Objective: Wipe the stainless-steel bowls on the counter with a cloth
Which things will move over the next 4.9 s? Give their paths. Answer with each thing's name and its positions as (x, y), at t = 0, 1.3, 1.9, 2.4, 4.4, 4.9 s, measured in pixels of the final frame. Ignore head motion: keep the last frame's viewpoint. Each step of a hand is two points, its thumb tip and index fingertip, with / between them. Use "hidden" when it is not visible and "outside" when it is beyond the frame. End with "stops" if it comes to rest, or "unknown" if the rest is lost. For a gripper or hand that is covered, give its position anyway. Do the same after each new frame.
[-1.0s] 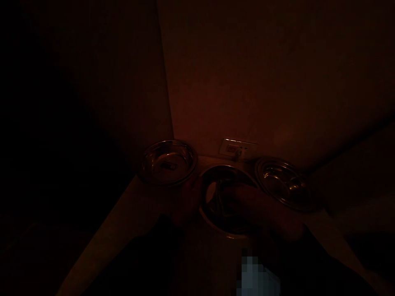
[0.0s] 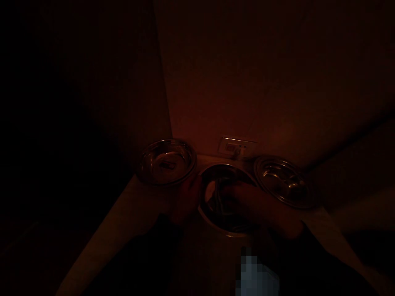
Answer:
deep stainless-steel bowl: (228, 200) (228, 200) (228, 200) (228, 200) (230, 208) (231, 206)
left hand: (202, 174)/(208, 172) (202, 174)/(207, 171) (202, 174)/(205, 171) (199, 178)/(206, 174) (201, 180)/(209, 178) (201, 180)/(209, 181)

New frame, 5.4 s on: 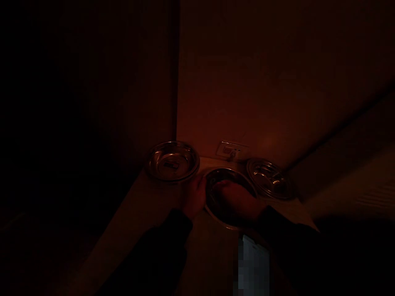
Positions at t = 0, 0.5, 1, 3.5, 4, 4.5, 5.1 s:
right hand: (222, 195)/(214, 194) (218, 205)/(208, 203) (216, 205)/(207, 204) (223, 207)/(216, 212) (218, 202)/(212, 206) (220, 191)/(218, 180) (217, 202)/(207, 197)

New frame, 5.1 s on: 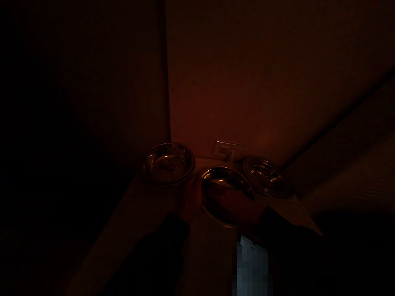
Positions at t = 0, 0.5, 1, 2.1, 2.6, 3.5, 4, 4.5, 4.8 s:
dark wiping cloth: (214, 196) (213, 194) (215, 199) (212, 190) (212, 185) (213, 184) (214, 191) (215, 198) (218, 189)
right hand: (214, 203)/(203, 198) (212, 201)/(205, 200) (217, 211)/(204, 211) (209, 197)/(205, 195) (208, 189)/(205, 189) (209, 187)/(207, 187) unknown

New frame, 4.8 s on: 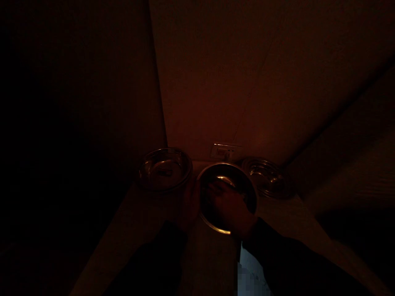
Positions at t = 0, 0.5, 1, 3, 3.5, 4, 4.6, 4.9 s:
dark wiping cloth: (216, 193) (215, 194) (230, 202) (219, 185) (219, 200) (211, 195) (216, 210) (226, 208)
right hand: (213, 198)/(206, 192) (208, 205)/(198, 202) (231, 218)/(220, 223) (214, 193)/(205, 181) (217, 213)/(202, 211) (206, 196)/(196, 185) (208, 223)/(196, 212) (225, 231)/(209, 219)

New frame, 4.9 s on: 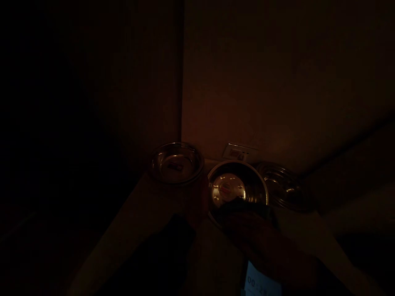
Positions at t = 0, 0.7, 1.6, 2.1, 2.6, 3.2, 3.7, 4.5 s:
dark wiping cloth: (238, 212) (225, 213) (248, 222) (221, 204) (230, 209) (228, 206) (232, 209) (240, 215)
left hand: (207, 171)/(215, 178) (206, 172)/(214, 180) (207, 171)/(215, 183) (205, 174)/(212, 186) (206, 174)/(214, 179) (205, 174)/(215, 180) (205, 174)/(214, 176) (207, 173)/(216, 181)
right hand: (235, 235)/(218, 220) (219, 228)/(209, 216) (240, 236)/(229, 226) (217, 220)/(209, 206) (225, 226)/(215, 209) (223, 227)/(214, 207) (224, 229)/(216, 210) (229, 232)/(220, 214)

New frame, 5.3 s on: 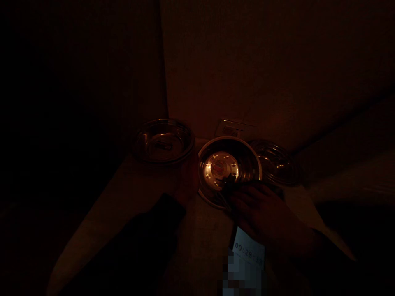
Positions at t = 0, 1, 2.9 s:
dark wiping cloth: (243, 192) (248, 194) (218, 167)
right hand: (235, 211)/(227, 202) (235, 211)/(233, 203) (215, 174)/(209, 160)

